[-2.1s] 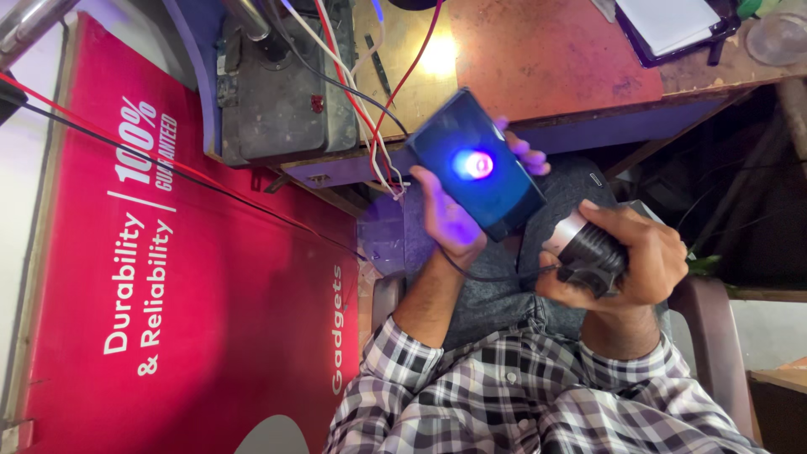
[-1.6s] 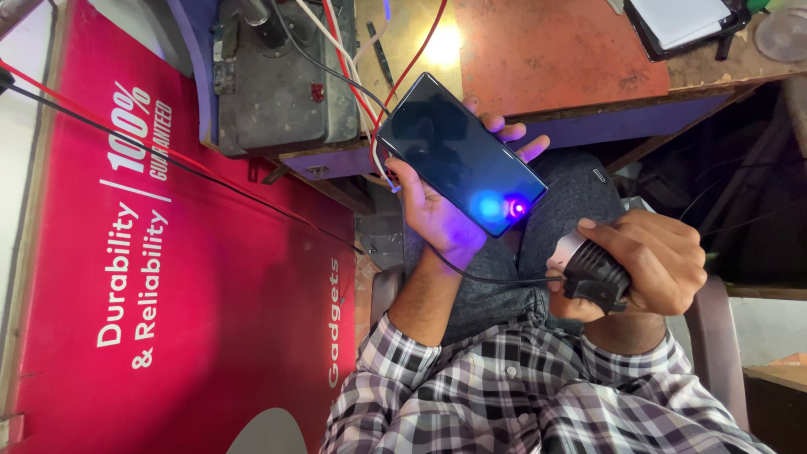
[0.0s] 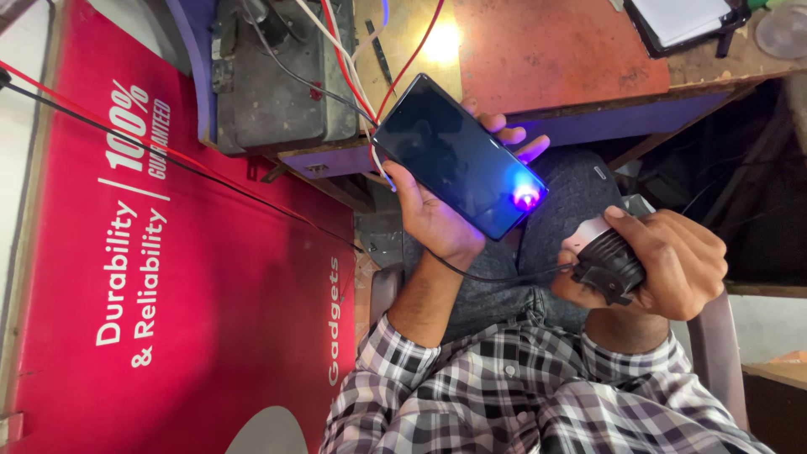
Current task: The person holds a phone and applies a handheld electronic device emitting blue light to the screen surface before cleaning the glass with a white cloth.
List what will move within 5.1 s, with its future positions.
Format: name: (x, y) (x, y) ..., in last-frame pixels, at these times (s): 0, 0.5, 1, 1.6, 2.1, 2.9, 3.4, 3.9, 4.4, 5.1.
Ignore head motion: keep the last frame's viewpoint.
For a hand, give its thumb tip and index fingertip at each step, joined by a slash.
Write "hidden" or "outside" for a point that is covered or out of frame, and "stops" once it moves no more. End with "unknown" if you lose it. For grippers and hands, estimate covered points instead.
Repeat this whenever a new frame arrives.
black smartphone: (459, 156) (478, 155) (499, 164) (539, 179) (540, 176) (534, 175) (478, 155) (477, 157) (528, 176) (507, 168)
black and silver corded UV lamp: (603, 257) (576, 271) (563, 267) (580, 256) (598, 247) (574, 251) (543, 262) (582, 238) (615, 247) (552, 276)
left hand: (378, 164)/(467, 120) (399, 149)/(501, 121) (431, 144)/(539, 131) (495, 178)/(568, 163) (487, 175)/(569, 160) (465, 173)/(565, 153) (406, 163)/(499, 122) (403, 164)/(503, 122) (469, 187)/(559, 154) (446, 178)/(542, 144)
right hand: (572, 241)/(615, 214) (548, 259)/(585, 224) (521, 283)/(573, 228) (533, 247)/(595, 205) (547, 230)/(618, 197) (521, 246)/(582, 198) (507, 267)/(530, 223) (530, 236)/(583, 193) (566, 232)/(638, 197) (508, 293)/(543, 228)

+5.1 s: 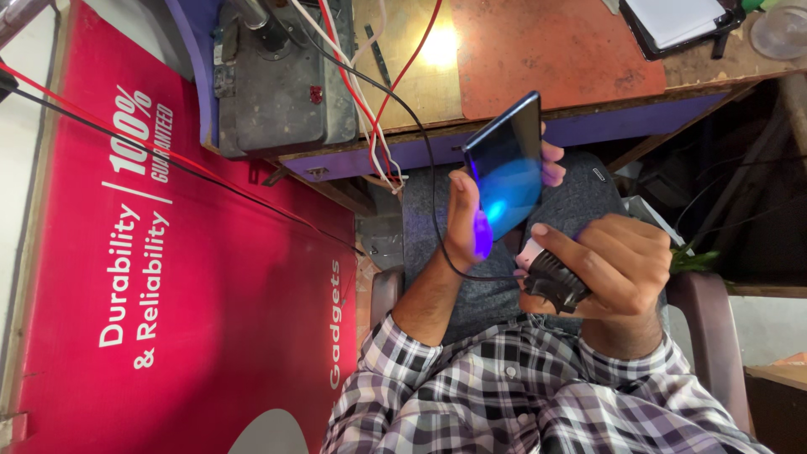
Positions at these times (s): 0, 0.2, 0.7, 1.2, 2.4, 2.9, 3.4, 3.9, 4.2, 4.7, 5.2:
black smartphone: (506, 168) (493, 163) (495, 164) (527, 171) (513, 170) (540, 162) (487, 157) (462, 153) (504, 166) (530, 168) (478, 159)
black and silver corded UV lamp: (550, 274) (551, 269) (601, 248) (596, 264) (605, 251) (597, 259) (558, 283) (574, 256) (604, 256) (581, 262) (548, 275)
left hand: (445, 177)/(540, 144) (427, 179)/(521, 130) (429, 178)/(524, 131) (477, 193)/(552, 158) (448, 172)/(545, 140) (486, 183)/(564, 164) (423, 165)/(514, 124) (391, 167)/(486, 120) (435, 175)/(536, 134) (476, 186)/(558, 160) (404, 175)/(501, 125)
right hand: (507, 291)/(541, 226) (509, 279)/(542, 230) (553, 231)/(607, 200) (548, 268)/(610, 222) (549, 250)/(607, 208) (552, 250)/(612, 215) (514, 301)/(550, 241) (534, 240)/(568, 213) (558, 241)/(616, 206) (533, 257)/(592, 216) (505, 277)/(536, 232)

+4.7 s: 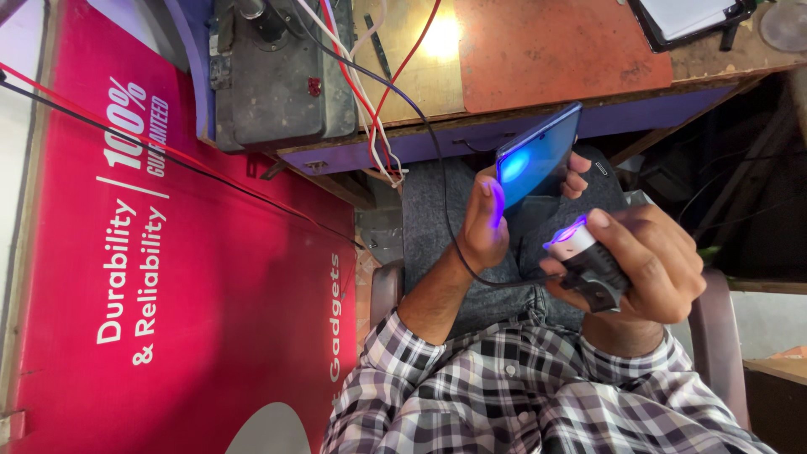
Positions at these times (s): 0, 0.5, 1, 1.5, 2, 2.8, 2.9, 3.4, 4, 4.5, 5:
black smartphone: (535, 165) (481, 155) (495, 159) (534, 170) (494, 156) (536, 171) (547, 168) (526, 166) (470, 154) (538, 172) (542, 165)
black and silver corded UV lamp: (586, 262) (552, 274) (595, 244) (600, 258) (561, 278) (624, 259) (625, 260) (576, 266) (570, 247) (635, 255) (584, 269)
left hand: (480, 183)/(563, 157) (405, 171)/(505, 121) (412, 172)/(523, 130) (467, 187)/(563, 146) (419, 173)/(520, 121) (466, 195)/(566, 155) (480, 200)/(572, 166) (462, 186)/(556, 146) (393, 167)/(496, 119) (482, 186)/(568, 161) (490, 184)/(566, 166)
right hand: (538, 257)/(598, 216) (508, 277)/(541, 231) (549, 229)/(599, 197) (554, 242)/(611, 209) (513, 285)/(547, 237) (562, 257)/(633, 210) (565, 257)/(639, 210) (523, 278)/(572, 225) (535, 237)/(568, 209) (586, 236)/(645, 201) (536, 265)/(582, 223)

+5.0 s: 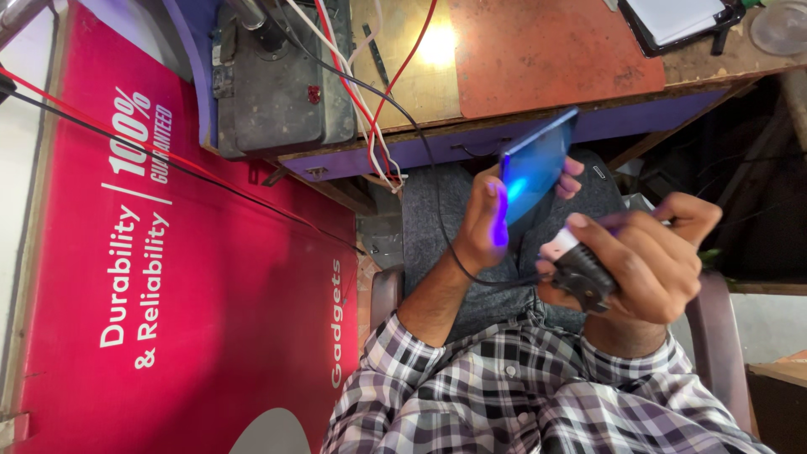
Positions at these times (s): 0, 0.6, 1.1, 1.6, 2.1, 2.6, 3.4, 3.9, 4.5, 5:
black smartphone: (536, 168) (463, 156) (529, 172) (526, 173) (468, 155) (540, 173) (491, 161) (485, 161) (551, 170) (489, 166)
black and silver corded UV lamp: (579, 269) (561, 246) (612, 250) (558, 265) (552, 242) (619, 250) (536, 262) (570, 235) (589, 254) (547, 263)
left hand: (485, 186)/(561, 168) (393, 169)/(485, 121) (476, 191)/(558, 163) (475, 186)/(558, 171) (396, 166)/(492, 124) (481, 188)/(566, 171) (428, 174)/(515, 126) (415, 168)/(511, 127) (496, 192)/(573, 185) (425, 171)/(516, 130)
right hand: (531, 265)/(576, 223) (518, 260)/(561, 208) (560, 236)/(618, 199) (510, 282)/(555, 223) (513, 254)/(554, 205) (569, 231)/(625, 197) (500, 272)/(527, 222) (526, 238)/(570, 196) (542, 237)/(599, 205) (501, 287)/(545, 223)

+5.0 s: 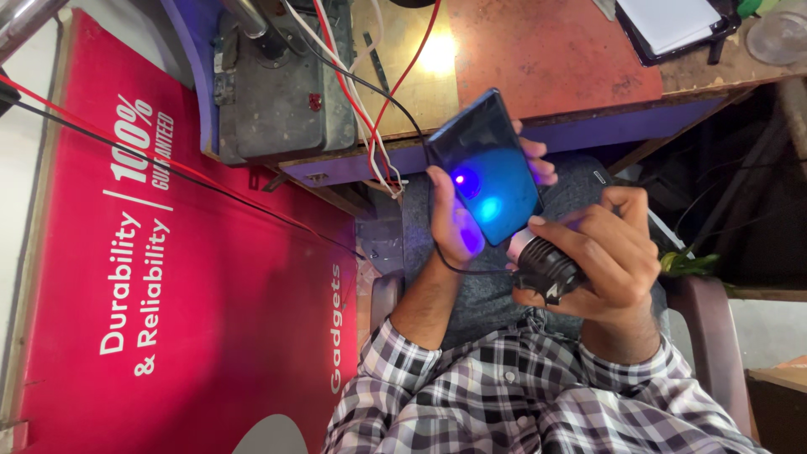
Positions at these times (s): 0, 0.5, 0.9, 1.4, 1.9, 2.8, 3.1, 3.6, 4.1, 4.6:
black smartphone: (485, 168) (485, 157) (499, 151) (505, 151) (505, 154) (505, 160) (503, 157) (502, 158) (517, 163) (509, 161)
black and silver corded UV lamp: (543, 264) (561, 268) (584, 271) (577, 289) (568, 314) (561, 317) (575, 314) (589, 310) (569, 319) (587, 305)
left hand: (423, 173)/(513, 132) (416, 155)/(513, 119) (446, 142)/(533, 129) (446, 150)/(544, 131) (441, 159)/(550, 141) (442, 163)/(549, 139) (441, 162)/(545, 135) (438, 163)/(541, 135) (454, 166)/(569, 164) (448, 165)/(554, 147)
right hand: (499, 288)/(541, 224) (509, 276)/(563, 233) (541, 264)/(560, 257) (614, 283)/(577, 279) (608, 335)/(587, 325) (590, 348)/(569, 337) (601, 342)/(583, 330) (612, 339)/(592, 321) (598, 355)/(577, 343) (597, 327)/(585, 312)

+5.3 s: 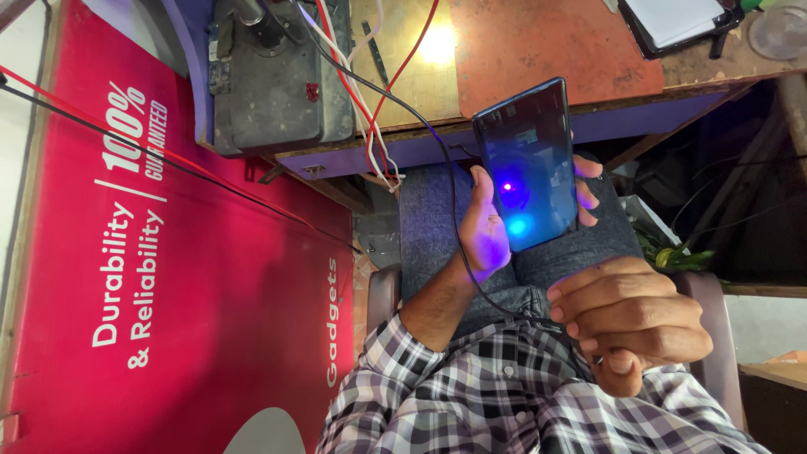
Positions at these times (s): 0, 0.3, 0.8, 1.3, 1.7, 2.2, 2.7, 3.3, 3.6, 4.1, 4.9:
black smartphone: (527, 164) (526, 166) (529, 166) (534, 168) (542, 171) (549, 174) (554, 177) (562, 184) (567, 186) (587, 196) (624, 204)
black and silver corded UV lamp: (583, 323) (598, 310) (598, 313) (602, 310) (602, 311) (602, 308) (601, 307) (610, 310) (611, 310) (618, 312) (632, 319)
left hand: (465, 165)/(578, 169) (464, 166)/(576, 167) (468, 166)/(576, 163) (474, 170)/(583, 172) (482, 173)/(587, 179) (499, 178)/(588, 189) (482, 174)/(595, 191) (493, 180)/(580, 184) (497, 179)/(603, 189) (515, 196)/(597, 219) (558, 218)/(625, 216)
right hand: (625, 354)/(600, 338) (625, 343)/(605, 327) (632, 343)/(609, 326) (641, 342)/(613, 325) (641, 347)/(610, 325) (635, 340)/(612, 324) (633, 342)/(608, 322) (630, 339)/(610, 321) (640, 349)/(613, 319) (653, 347)/(622, 320) (667, 347)/(649, 327)

